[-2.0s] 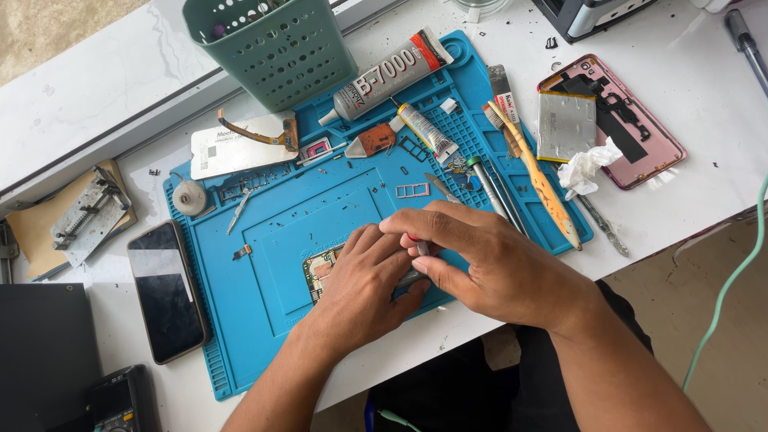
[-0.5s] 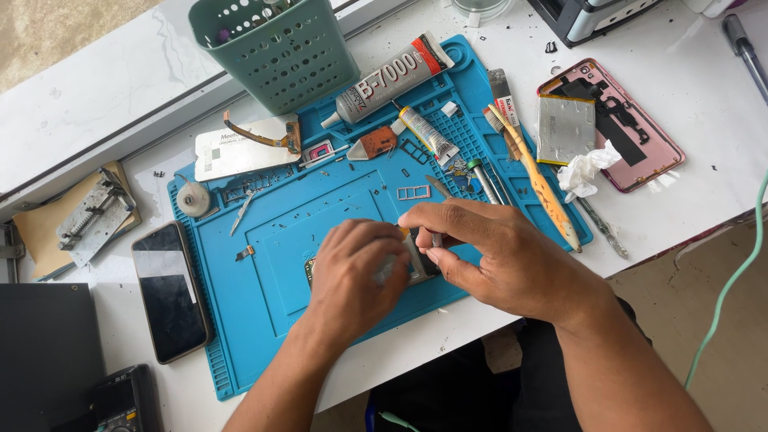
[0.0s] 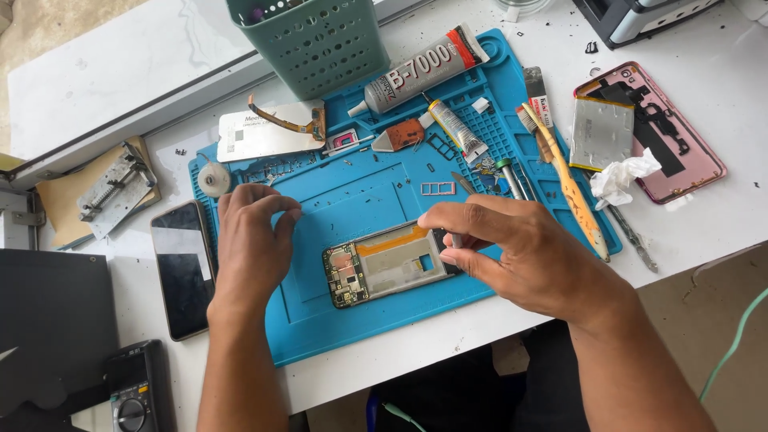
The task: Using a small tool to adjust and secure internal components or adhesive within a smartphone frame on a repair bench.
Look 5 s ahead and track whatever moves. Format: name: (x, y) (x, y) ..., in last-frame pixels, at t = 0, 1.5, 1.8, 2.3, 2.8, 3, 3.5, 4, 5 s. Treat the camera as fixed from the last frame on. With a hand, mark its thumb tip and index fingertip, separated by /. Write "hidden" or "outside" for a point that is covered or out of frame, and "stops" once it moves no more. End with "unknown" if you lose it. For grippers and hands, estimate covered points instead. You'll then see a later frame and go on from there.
small silver screwdriver with red cap: (456, 240) hidden hidden (460, 267) (476, 258) (488, 248) (492, 244) (489, 249) (509, 220)
left hand: (295, 214)/(296, 203) (451, 271)/(445, 261) (456, 267)/(456, 258) (453, 270)/(457, 265) (453, 268)/(459, 260) (448, 267)/(457, 258) (438, 260)/(443, 250) (434, 261)/(441, 243) (425, 249)/(422, 243)
right hand: (448, 261)/(423, 220) (461, 284)/(419, 264) (464, 273)/(446, 245) (471, 279)/(448, 249) (470, 281)/(462, 235) (481, 266)/(472, 225) (475, 263)/(477, 215) (473, 270)/(477, 212) (494, 239)/(519, 183)

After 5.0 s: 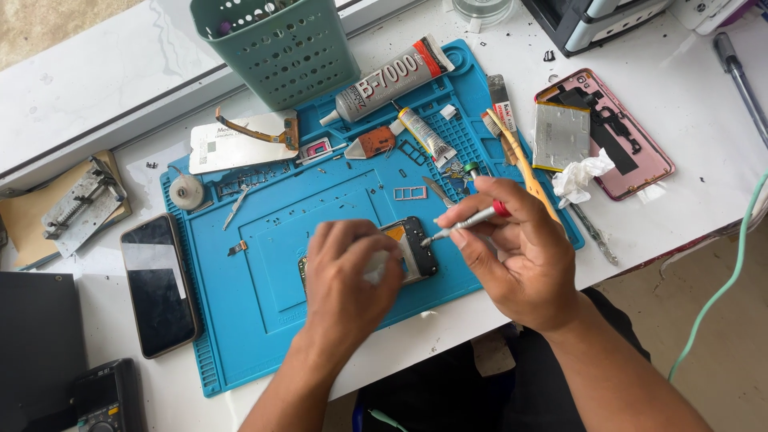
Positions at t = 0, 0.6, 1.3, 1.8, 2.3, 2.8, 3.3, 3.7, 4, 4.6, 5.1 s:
small silver screwdriver with red cap: (472, 221) (437, 211) (425, 218) (415, 223) (413, 219) (410, 214) (407, 209) (403, 214) (406, 223) (404, 217) (409, 206)
left hand: (398, 253)/(394, 247) (271, 233)/(273, 224) (273, 227)/(274, 218) (276, 221)/(277, 201) (398, 237)/(408, 243) (399, 224)/(403, 227) (409, 220)/(419, 220) (396, 222)/(416, 211) (416, 231)/(418, 220) (399, 217)/(411, 227) (415, 226)/(429, 201)
right hand: (460, 239)/(478, 185) (431, 226)/(436, 177) (396, 239)/(374, 218) (406, 238)/(401, 200) (381, 241)/(375, 203) (387, 225)/(373, 205) (399, 233)/(387, 192) (385, 231)/(376, 191) (392, 231)/(383, 204) (395, 234)/(382, 197) (407, 221)/(389, 182)

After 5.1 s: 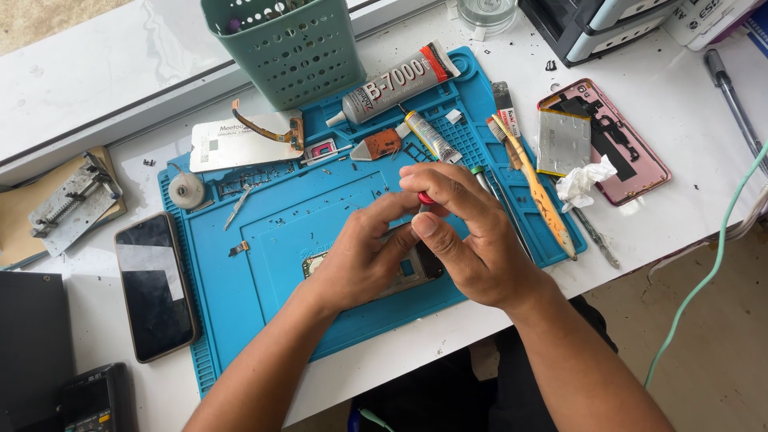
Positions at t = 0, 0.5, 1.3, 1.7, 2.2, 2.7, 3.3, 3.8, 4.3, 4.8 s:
small silver screwdriver with red cap: (425, 206) (425, 213) (417, 229) (422, 222) (439, 213) (448, 211) (455, 208) (461, 206) (441, 202) (436, 207)
left hand: (427, 227)/(440, 202) (438, 235)/(436, 201) (427, 235)/(417, 222) (414, 247)/(411, 225) (416, 241)/(418, 235) (402, 243)/(414, 233) (406, 244)/(413, 232) (409, 238)/(407, 232) (331, 187)/(340, 186) (261, 221)/(273, 210)
right hand: (424, 221)/(404, 182) (423, 224)/(404, 196) (405, 239)/(397, 214) (412, 234)/(400, 198) (429, 227)/(427, 178) (434, 228)/(448, 173) (443, 227)/(465, 166) (451, 222)/(475, 161) (431, 220)/(430, 169) (428, 218)/(420, 178)

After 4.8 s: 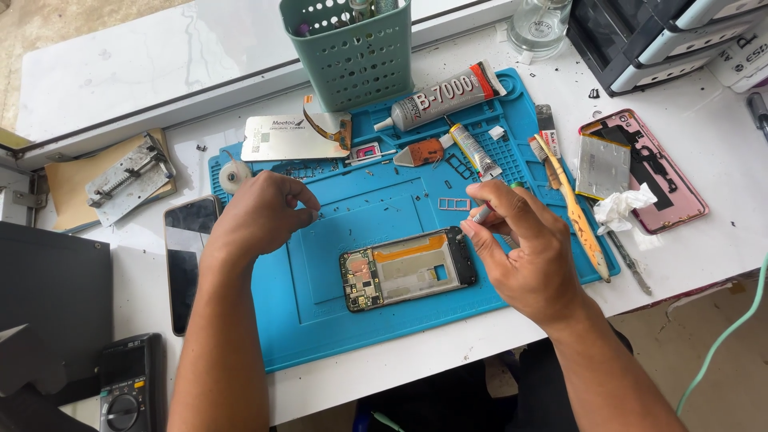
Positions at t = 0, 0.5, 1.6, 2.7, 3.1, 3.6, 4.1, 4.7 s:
left hand: (303, 213)/(314, 204) (307, 214)/(320, 202) (431, 220)/(448, 199) (430, 228)/(447, 202) (429, 231)/(447, 205) (433, 230)/(453, 204) (436, 231)/(453, 205) (431, 234)/(453, 207)
right hand: (471, 224)/(469, 185) (465, 228)/(473, 183) (465, 222)/(462, 172) (469, 218)/(475, 174) (464, 223)/(479, 174) (458, 225)/(475, 191) (454, 228)/(463, 196) (472, 233)/(467, 188)

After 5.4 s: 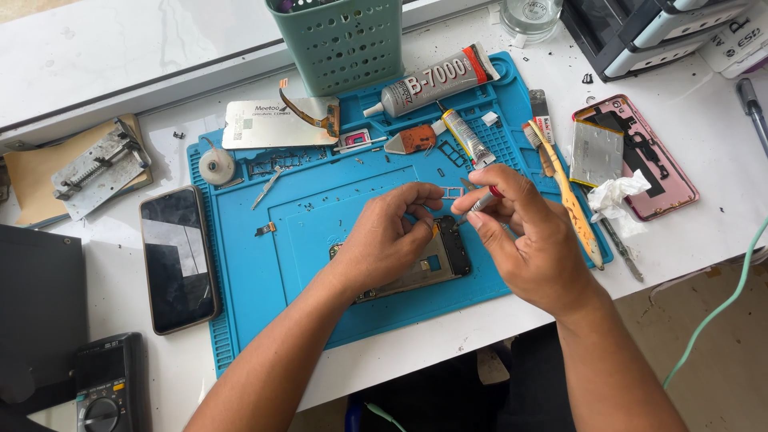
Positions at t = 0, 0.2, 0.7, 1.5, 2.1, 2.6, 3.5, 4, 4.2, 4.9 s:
small silver screwdriver with red cap: (480, 205) (481, 207) (494, 206) (495, 206) (503, 206) (500, 199) (465, 199) (457, 198) stops
left hand: (425, 219)/(445, 196) (429, 221)/(445, 196) (427, 221)/(444, 195) (429, 220)/(445, 196) (429, 230)/(452, 219) (436, 224)/(442, 220) (313, 190)/(319, 187) (305, 204)/(312, 198) (301, 200)/(311, 195) (457, 214)/(476, 181)
right hand: (472, 218)/(474, 178) (457, 228)/(477, 181) (479, 217)/(496, 173) (479, 219)/(500, 171) (487, 218)/(515, 170) (482, 211)/(516, 163) (450, 209)/(463, 164) (443, 212)/(439, 174) (448, 208)/(451, 165) (438, 210)/(440, 158)

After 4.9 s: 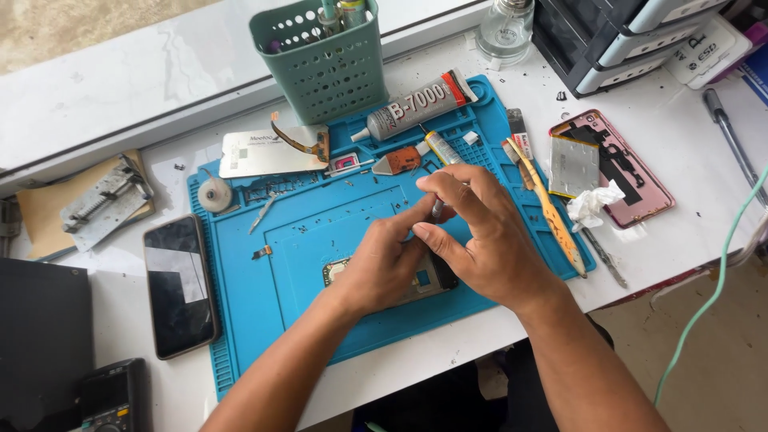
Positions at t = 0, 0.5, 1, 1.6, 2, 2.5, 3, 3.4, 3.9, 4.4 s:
left hand: (441, 229)/(458, 196) (441, 225)/(434, 217) (440, 233)/(430, 226) (436, 233)/(423, 228) (438, 239)/(443, 234) (447, 225)/(462, 208) (444, 225)/(456, 206) (452, 231)/(442, 209) (452, 233)/(442, 205) (440, 216)/(434, 207)
right hand: (422, 226)/(420, 177) (409, 239)/(409, 188) (407, 244)/(407, 197) (406, 249)/(404, 203) (410, 248)/(413, 198) (434, 232)/(422, 184) (444, 232)/(424, 188) (440, 240)/(419, 195) (440, 246)/(417, 201) (436, 235)/(430, 190)

